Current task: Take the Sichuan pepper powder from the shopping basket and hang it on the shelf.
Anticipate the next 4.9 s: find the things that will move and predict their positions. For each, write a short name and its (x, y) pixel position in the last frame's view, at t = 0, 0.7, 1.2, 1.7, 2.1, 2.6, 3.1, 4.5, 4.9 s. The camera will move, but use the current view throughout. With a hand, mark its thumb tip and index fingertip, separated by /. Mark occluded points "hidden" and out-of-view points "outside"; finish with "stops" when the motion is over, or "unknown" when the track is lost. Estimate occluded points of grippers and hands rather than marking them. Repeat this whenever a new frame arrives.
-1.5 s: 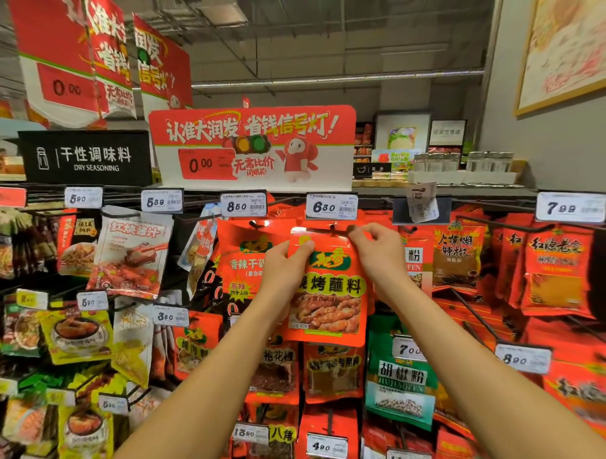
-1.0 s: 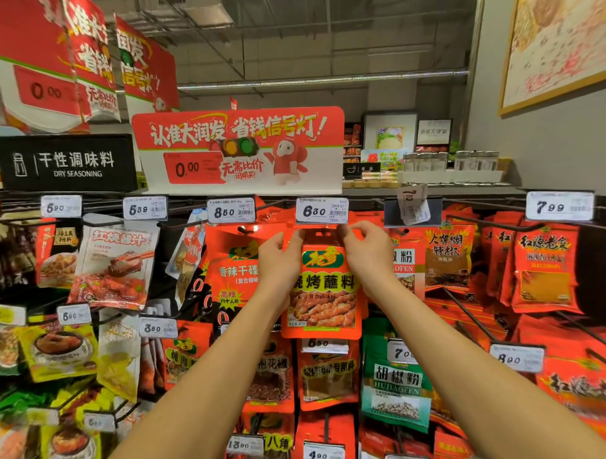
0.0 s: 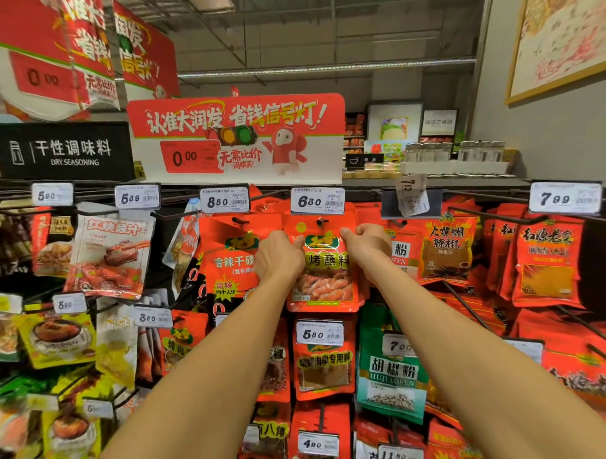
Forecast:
left hand: (300, 234)/(289, 252) (284, 299)/(291, 308) outside outside outside outside outside outside outside
right hand: (341, 226)/(352, 240) (379, 310)/(374, 319) outside outside outside outside outside outside outside

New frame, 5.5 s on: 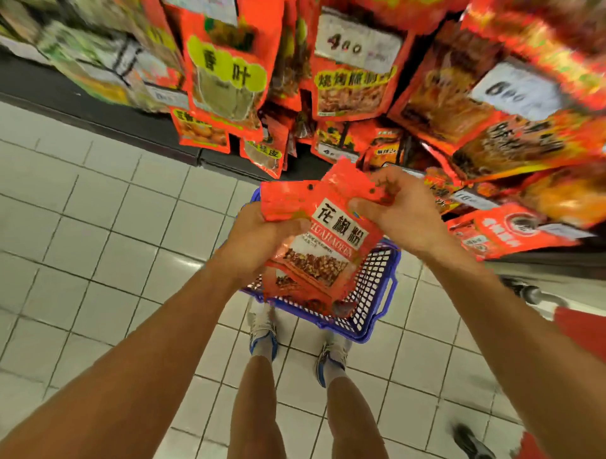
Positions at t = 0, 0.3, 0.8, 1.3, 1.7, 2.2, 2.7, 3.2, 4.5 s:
red Sichuan pepper powder packet: (287, 222) (214, 130) hidden hidden hidden hidden hidden hidden hidden
red Sichuan pepper powder packet: (329, 232) (361, 166) hidden hidden hidden hidden hidden hidden hidden
left hand: (308, 229)/(310, 215) (299, 168)/(290, 106) unknown
right hand: (347, 203)/(364, 193) (505, 89)/(535, 62) unknown

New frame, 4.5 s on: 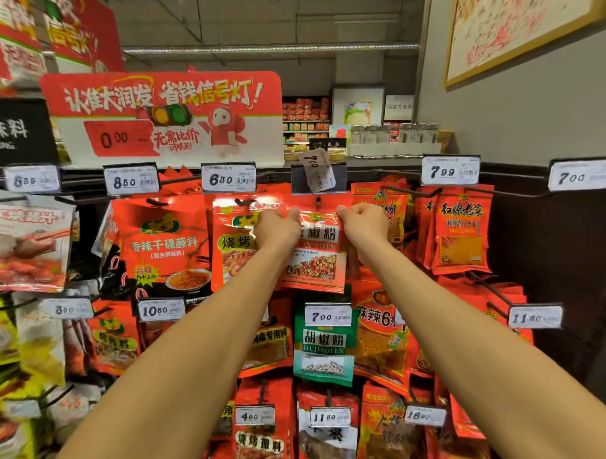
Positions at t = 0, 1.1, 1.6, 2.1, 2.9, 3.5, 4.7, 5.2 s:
red Sichuan pepper powder packet: (314, 242) (321, 227) stops
red Sichuan pepper powder packet: outside outside outside outside outside outside outside (330, 454)
red Sichuan pepper powder packet: outside outside outside outside outside outside outside (259, 444)
left hand: (294, 206)/(289, 219) (252, 415)/(262, 422) outside outside outside outside outside (265, 427)/(264, 422)
right hand: (340, 204)/(343, 221) (344, 413)/(341, 424) outside outside outside outside outside (335, 417)/(336, 415)

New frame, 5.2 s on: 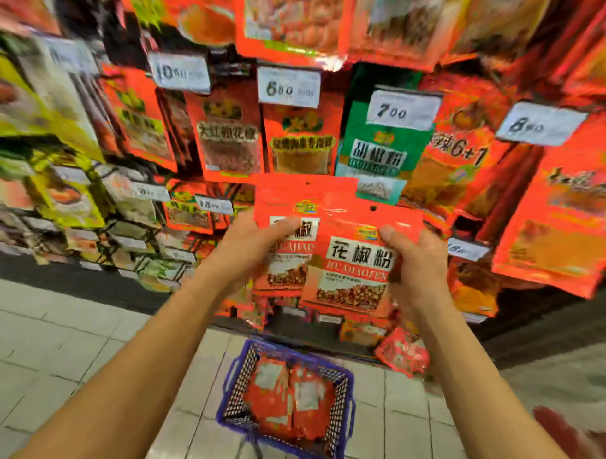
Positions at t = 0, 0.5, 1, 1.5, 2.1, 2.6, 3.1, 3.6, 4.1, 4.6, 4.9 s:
red Sichuan pepper powder packet: (360, 260) (421, 112) (434, 4) (426, 2) hidden hidden hidden hidden hidden hidden hidden
red Sichuan pepper powder packet: (295, 235) (295, 101) (315, 49) (319, 50) (385, 27) (410, 15) (401, 11) (403, 12) (404, 14) (404, 14) hidden
left hand: (301, 223)/(300, 220) outside/(301, 7) outside outside outside outside outside outside outside (272, 239)/(281, 244) (259, 325)/(263, 325)
right hand: (376, 230)/(378, 228) (489, 16)/(485, 21) outside outside outside outside outside outside (485, 14)/(468, 29) (371, 248)/(368, 259) (338, 335)/(333, 341)

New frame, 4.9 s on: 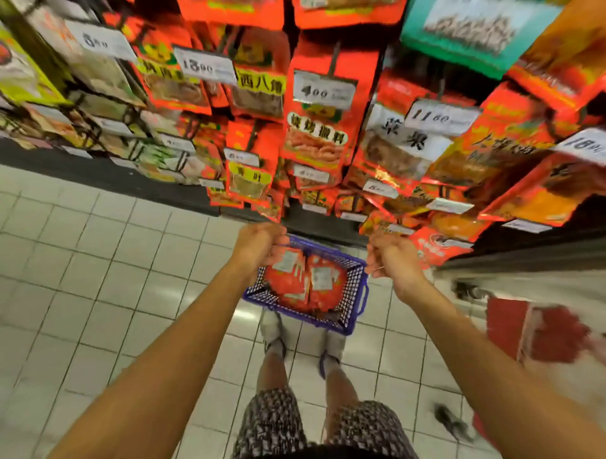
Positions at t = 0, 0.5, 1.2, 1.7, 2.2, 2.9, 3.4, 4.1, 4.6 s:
red Sichuan pepper powder packet: (287, 268) (287, 268) (280, 263) (281, 270) (272, 266) (271, 266) (280, 263) (303, 216) outside
red Sichuan pepper powder packet: hidden hidden hidden (282, 255) (289, 261) (293, 267) (303, 266) (359, 224) outside
left hand: (281, 232)/(286, 234) (272, 290)/(273, 290) (272, 285)/(275, 287) (277, 278)/(274, 269) (266, 271)/(264, 270) (263, 272)/(262, 270) (281, 267)/(283, 261) (305, 211)/(305, 210) unknown
right hand: (375, 245)/(369, 253) (330, 317)/(328, 319) (294, 284)/(284, 265) (289, 271)/(289, 268) (292, 289)/(284, 267) (299, 282)/(299, 279) (314, 245)/(314, 252) (380, 190)/(376, 189) unknown

